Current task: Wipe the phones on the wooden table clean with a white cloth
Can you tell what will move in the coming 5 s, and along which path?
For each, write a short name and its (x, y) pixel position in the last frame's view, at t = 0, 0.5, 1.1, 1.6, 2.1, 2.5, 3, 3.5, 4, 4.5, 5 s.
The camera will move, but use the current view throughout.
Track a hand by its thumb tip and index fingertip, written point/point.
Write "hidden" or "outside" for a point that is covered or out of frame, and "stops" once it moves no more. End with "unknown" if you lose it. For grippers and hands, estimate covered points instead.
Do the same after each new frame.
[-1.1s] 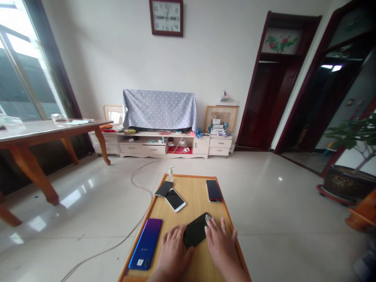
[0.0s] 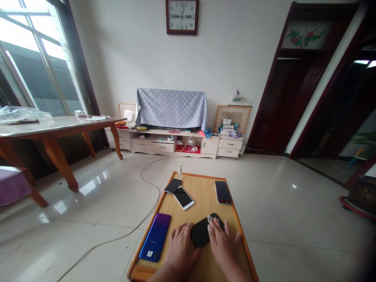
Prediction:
small white cloth: (211, 219) (201, 223) (202, 214) (211, 229) (198, 220) (211, 225) (195, 228) (208, 223) (196, 230) (211, 218) (199, 234)
right hand: (210, 228)/(209, 220) (200, 232)/(199, 223) (202, 223)/(201, 215) (210, 241)/(209, 228) (200, 226)/(197, 218) (212, 236)/(212, 226) (195, 237)/(191, 227) (210, 235)/(209, 224) (195, 240)/(192, 230) (212, 228)/(212, 218) (199, 243)/(196, 234)

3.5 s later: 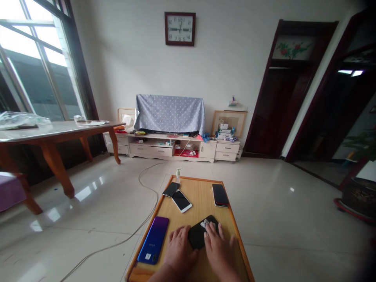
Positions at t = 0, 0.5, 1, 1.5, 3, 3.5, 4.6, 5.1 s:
small white cloth: (205, 224) (193, 231) (208, 219) (196, 234) (208, 216) (210, 215) (204, 218) (200, 224)
right hand: (206, 235)/(206, 226) (192, 240)/(190, 231) (209, 228)/(209, 220) (196, 243)/(194, 235) (208, 225)/(207, 218) (209, 225)/(209, 215) (202, 230)/(204, 220) (200, 233)/(198, 224)

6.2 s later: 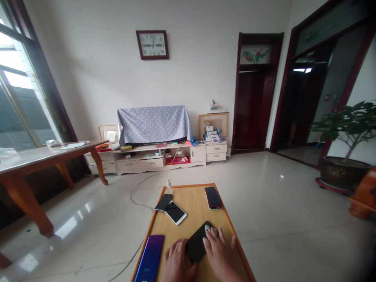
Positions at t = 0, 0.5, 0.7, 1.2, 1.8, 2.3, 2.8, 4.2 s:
small white cloth: (207, 229) (204, 232) (207, 229) (201, 233) (191, 237) (192, 240) (203, 220) (199, 223)
right hand: (205, 240)/(206, 231) (204, 243)/(202, 234) (205, 240)/(206, 231) (202, 242)/(200, 234) (191, 249)/(188, 238) (190, 249)/(184, 240) (203, 230)/(201, 222) (200, 231)/(197, 224)

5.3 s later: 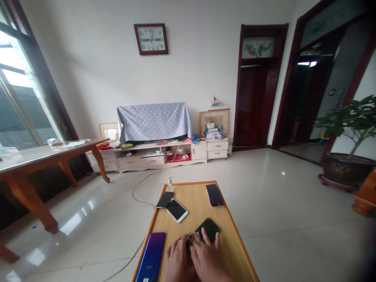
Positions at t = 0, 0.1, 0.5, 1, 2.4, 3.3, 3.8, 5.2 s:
small white cloth: (190, 236) (193, 229) (204, 221) (195, 244) (190, 243) (193, 246) (192, 238) (200, 218)
right hand: (194, 245)/(187, 236) (196, 238)/(191, 230) (204, 231)/(202, 222) (196, 256)/(189, 246) (190, 254)/(182, 246) (195, 257)/(188, 248) (192, 249)/(185, 240) (203, 225)/(198, 220)

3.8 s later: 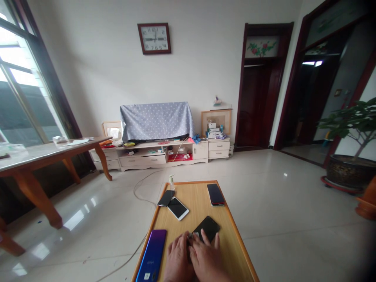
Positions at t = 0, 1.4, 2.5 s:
small white cloth: (193, 236) (201, 217) (198, 242)
left hand: (189, 254)/(187, 234) (194, 262)/(188, 235) (192, 266)/(188, 240)
right hand: (193, 246)/(186, 237) (204, 224)/(200, 219) (198, 255)/(194, 245)

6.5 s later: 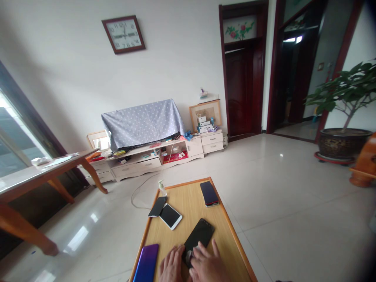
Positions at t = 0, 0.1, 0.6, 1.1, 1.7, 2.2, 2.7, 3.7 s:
small white cloth: (189, 255) (187, 259) (191, 246) (198, 231) (187, 239) (200, 223) (206, 244) (203, 231)
right hand: (193, 267)/(188, 262) (190, 274)/(186, 269) (193, 258)/(188, 252) (199, 240)/(195, 236) (190, 250)/(184, 243) (201, 236)/(197, 226) (207, 258)/(202, 245) (206, 243)/(200, 233)

